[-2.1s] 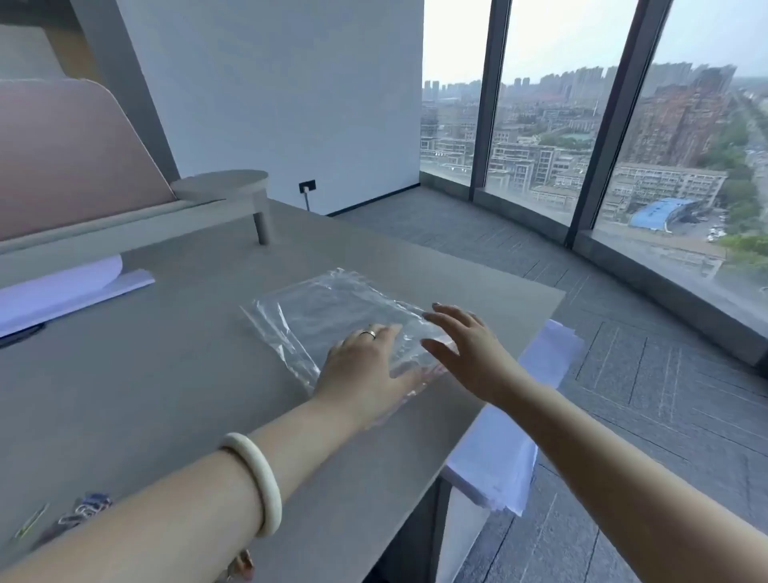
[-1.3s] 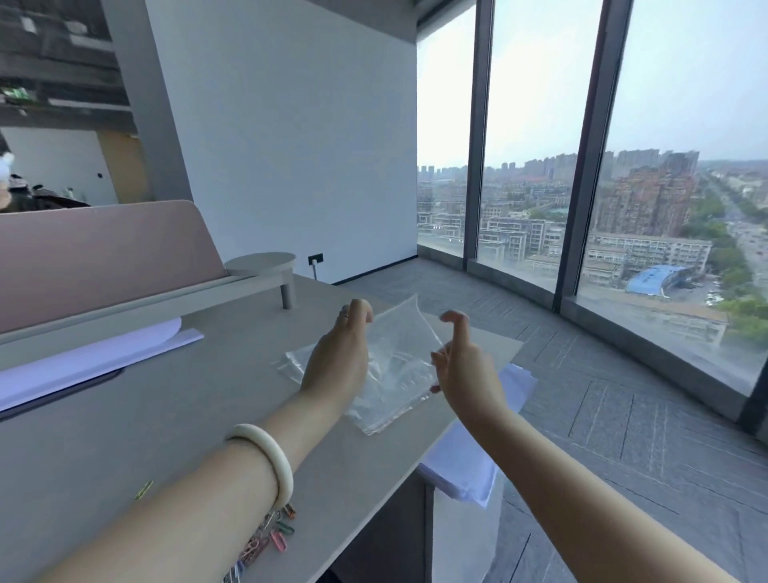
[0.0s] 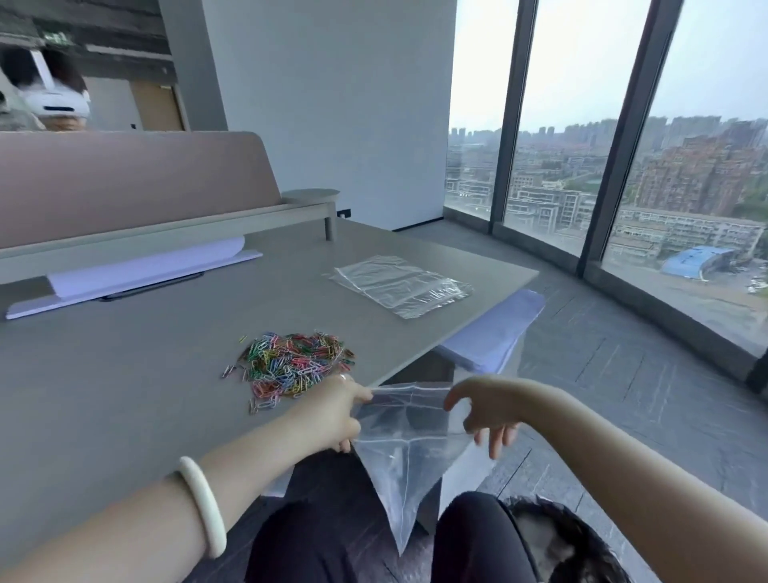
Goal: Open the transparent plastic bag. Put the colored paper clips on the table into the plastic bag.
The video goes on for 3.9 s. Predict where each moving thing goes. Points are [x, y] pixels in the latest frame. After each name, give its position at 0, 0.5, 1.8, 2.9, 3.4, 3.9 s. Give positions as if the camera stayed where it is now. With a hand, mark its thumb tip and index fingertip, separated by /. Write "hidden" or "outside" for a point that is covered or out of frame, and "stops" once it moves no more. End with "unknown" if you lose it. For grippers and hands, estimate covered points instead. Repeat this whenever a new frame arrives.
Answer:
clear zip bag: [408, 451] [394, 480] [383, 488] [369, 498] [382, 487] [372, 473]
left hand: [345, 416]/[371, 383] [357, 428]/[364, 417] [317, 440]/[336, 428] [321, 368]/[339, 365] [356, 373]/[381, 374] [297, 382]/[306, 365]
right hand: [468, 419]/[439, 399] [428, 446]/[410, 412] [389, 419]/[378, 421] [381, 420]/[383, 388] [396, 410]/[392, 389] [398, 410]/[394, 391]

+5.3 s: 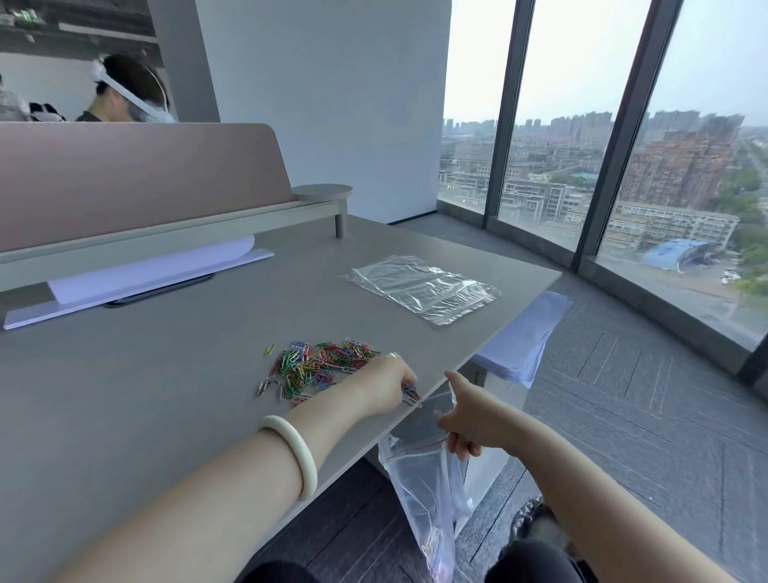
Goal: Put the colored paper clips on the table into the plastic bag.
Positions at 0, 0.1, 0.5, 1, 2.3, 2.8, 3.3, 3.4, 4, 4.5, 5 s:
pile of colored paper clips: [330, 368] [327, 369] [330, 382] [324, 367] [335, 387] [360, 382] [368, 378] [369, 378] [354, 380] [336, 371] [335, 385]
left hand: [389, 383]/[416, 383] [392, 390]/[421, 397] [356, 360]/[377, 352] [364, 354]/[383, 349] [294, 364]/[311, 354] [353, 384]/[379, 362] [383, 382]/[406, 366] [389, 383]/[411, 367] [374, 359]/[399, 340] [397, 390]/[428, 384] [355, 375]/[383, 357]

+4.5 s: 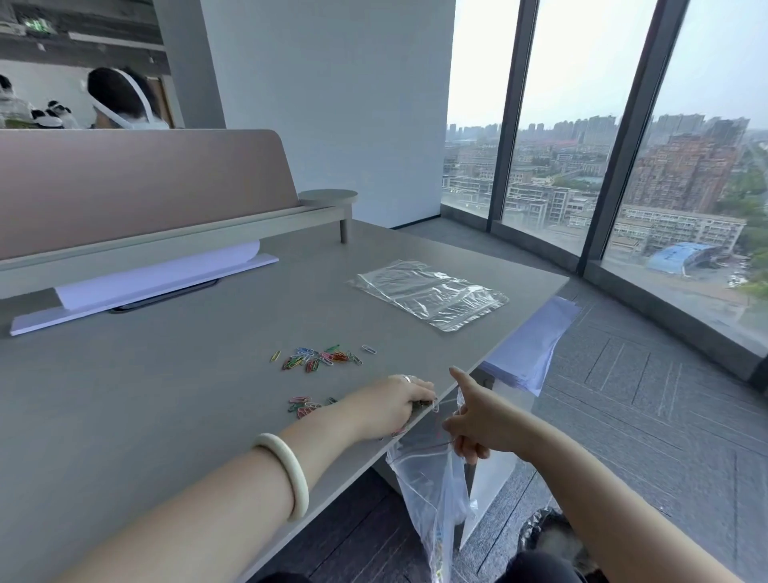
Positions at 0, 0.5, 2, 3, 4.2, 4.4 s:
clear zip bag: [430, 483] [431, 493] [425, 482] [427, 488] [427, 503] [429, 503]
pile of colored paper clips: [342, 379] [342, 394] [324, 389] [362, 416] [406, 420] [434, 560]
left hand: [404, 398]/[436, 392] [361, 383]/[390, 364] [319, 347]/[320, 333] [415, 417]/[449, 402] [395, 398]/[391, 370] [411, 393]/[413, 368]

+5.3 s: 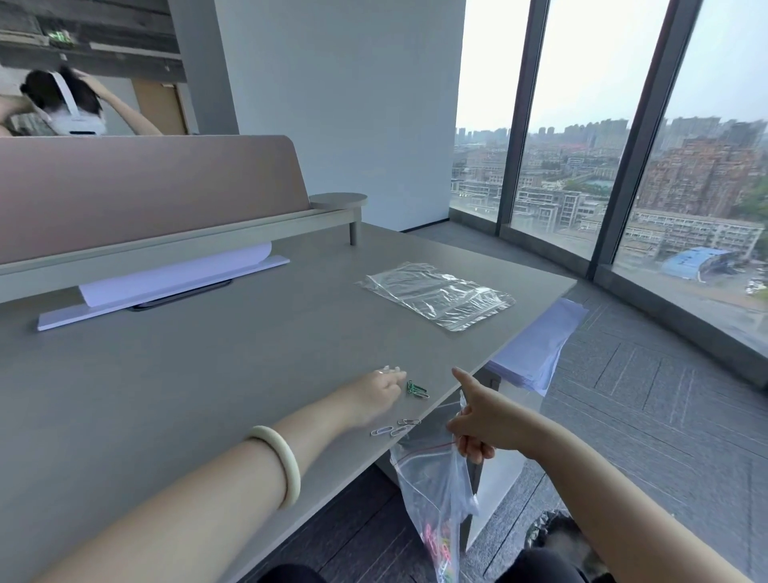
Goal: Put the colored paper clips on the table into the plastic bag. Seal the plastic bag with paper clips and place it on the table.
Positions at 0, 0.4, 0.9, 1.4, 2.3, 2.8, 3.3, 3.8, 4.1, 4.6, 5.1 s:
clear zip bag: [434, 489] [431, 490] [435, 499] [436, 505] [529, 522] [566, 516] [502, 357] [242, 240] [226, 255] [205, 300] [201, 303]
pile of colored paper clips: [437, 547] [431, 542] [441, 551] [434, 564] outside outside [516, 522] [251, 350] [232, 334] [201, 381] [198, 384]
left hand: [392, 385]/[402, 369] [411, 414]/[442, 403] [373, 428]/[385, 393] [404, 442]/[439, 408] [501, 452]/[484, 456] [460, 373]/[456, 386] [367, 148]/[336, 167] [93, 79]/[81, 68] [108, 166]/[98, 162] [109, 213]/[103, 205] [96, 215]/[88, 213]
right hand: [452, 425]/[452, 364] [450, 426]/[451, 363] [451, 429]/[451, 366] [454, 433]/[454, 368] [552, 432]/[551, 456] [668, 416]/[649, 421] [616, 148]/[601, 106] [305, 78]/[317, 90] [292, 159]/[292, 158] [117, 199]/[126, 202] [108, 197]/[102, 206]

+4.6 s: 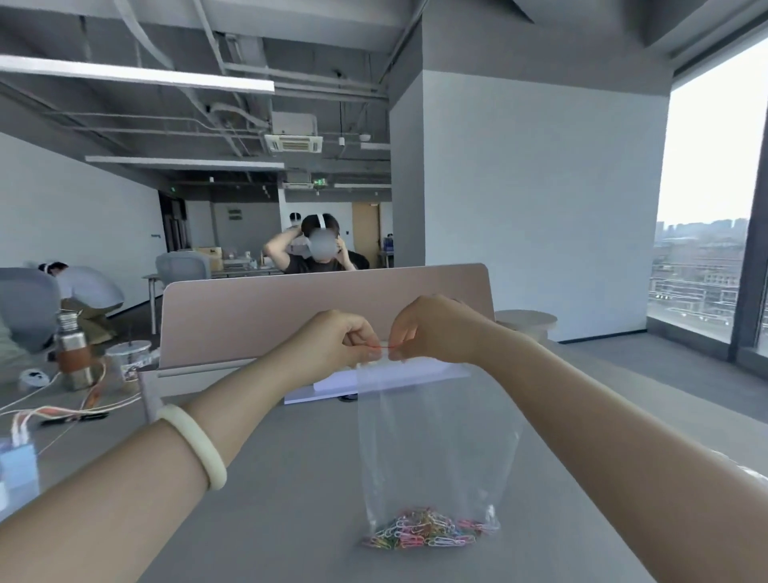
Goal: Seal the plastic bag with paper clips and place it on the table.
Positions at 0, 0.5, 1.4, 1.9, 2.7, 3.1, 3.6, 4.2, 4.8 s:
clear zip bag: [434, 445] [432, 446] [434, 444] [436, 443] [434, 442] [435, 440] [436, 440] [433, 348] [446, 549]
pile of colored paper clips: [425, 529] [424, 531] [424, 531] [425, 530] [423, 532] [430, 531] [430, 533] [431, 400] [435, 480]
left hand: [379, 358]/[378, 354] [370, 358]/[367, 358] [408, 351]/[403, 354] [412, 350]/[407, 357] [400, 352]/[394, 357] [396, 350]/[391, 354] [387, 355]/[379, 358] [374, 301]/[375, 308] outside
right hand: [388, 351]/[390, 350] [382, 348]/[376, 353] [410, 341]/[411, 344] [446, 341]/[447, 339] [504, 337]/[502, 341] [513, 333]/[515, 334] [513, 335]/[520, 339] [518, 285]/[514, 294] outside

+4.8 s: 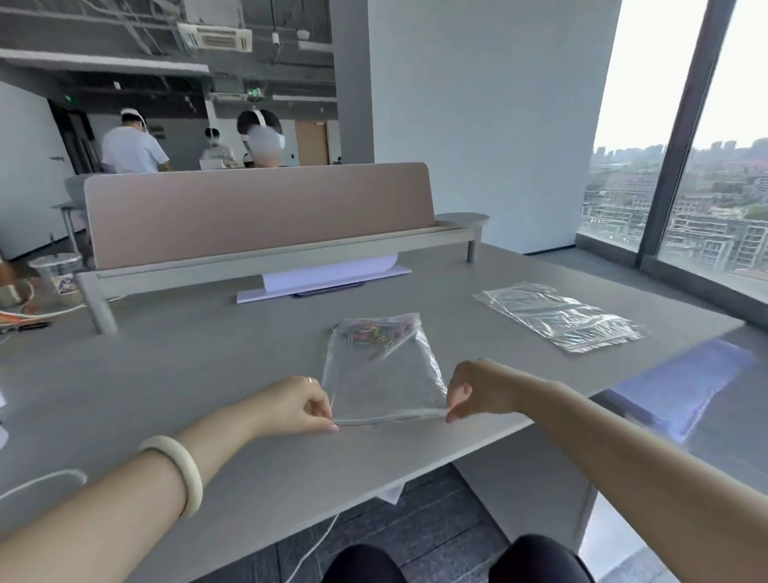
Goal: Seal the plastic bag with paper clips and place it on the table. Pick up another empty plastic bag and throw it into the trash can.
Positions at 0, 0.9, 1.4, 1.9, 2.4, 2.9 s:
clear zip bag: [382, 370] [419, 312] [419, 312] [419, 312] [419, 312] hidden
pile of colored paper clips: [376, 335] [396, 319] [396, 319] [396, 319] [396, 319] hidden
stack of empty clear plastic bags: [560, 316] [560, 316] [547, 308] [553, 354] [674, 366] outside
left hand: [337, 428]/[331, 423] [535, 318]/[519, 311] [540, 293]/[517, 307] [547, 310]/[520, 266] [605, 298]/[606, 269] outside
right hand: [445, 417]/[447, 409] [562, 342]/[567, 316] [570, 317]/[563, 321] [593, 318]/[615, 317] [764, 333]/[746, 311] outside

